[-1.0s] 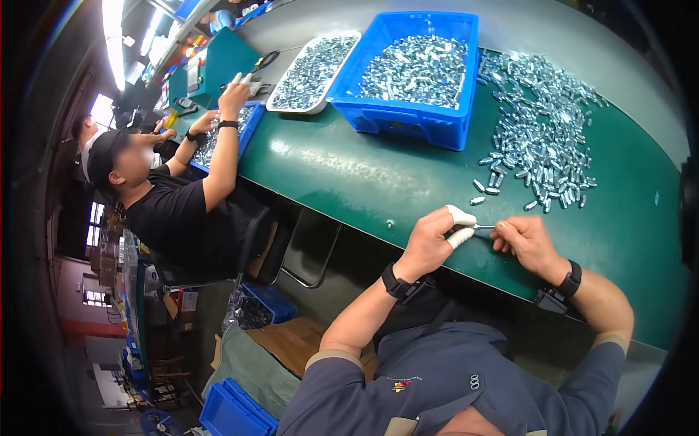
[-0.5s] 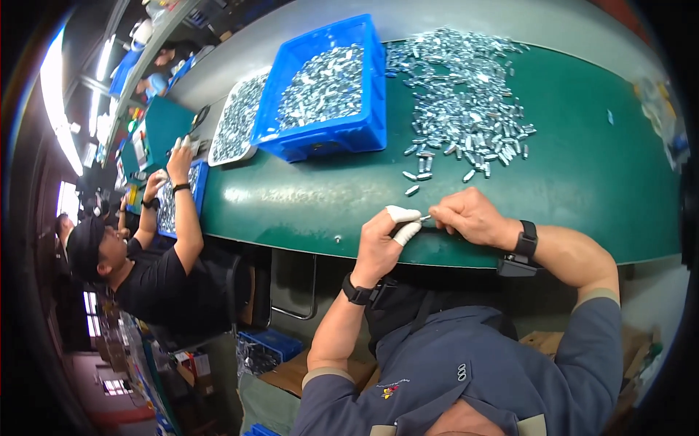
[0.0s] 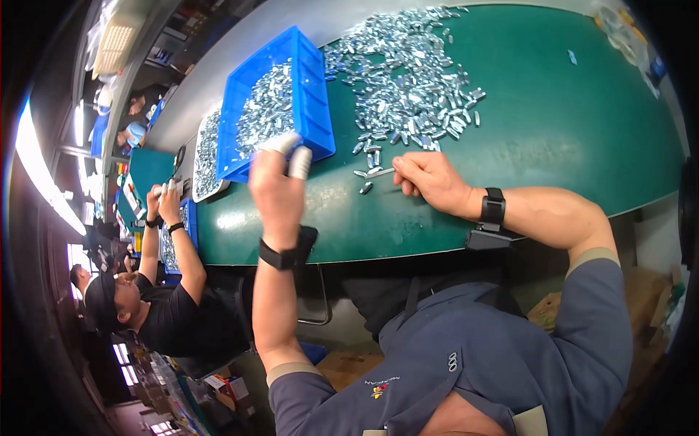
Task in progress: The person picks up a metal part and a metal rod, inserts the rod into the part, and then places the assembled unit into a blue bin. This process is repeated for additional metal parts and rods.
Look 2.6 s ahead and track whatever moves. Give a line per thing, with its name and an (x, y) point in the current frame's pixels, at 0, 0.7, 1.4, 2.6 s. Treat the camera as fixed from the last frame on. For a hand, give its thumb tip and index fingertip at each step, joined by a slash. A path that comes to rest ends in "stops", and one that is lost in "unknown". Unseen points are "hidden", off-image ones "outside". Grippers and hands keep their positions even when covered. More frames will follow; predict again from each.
thin metal rod: (381, 172) (371, 188) (372, 175) (375, 174)
left hand: (311, 156)/(302, 143) (347, 191)/(345, 180) (339, 186)/(332, 176) (350, 186)/(348, 175)
right hand: (396, 163)/(400, 188) (387, 180)/(393, 195) (390, 166)/(394, 190) (386, 167)/(389, 187)

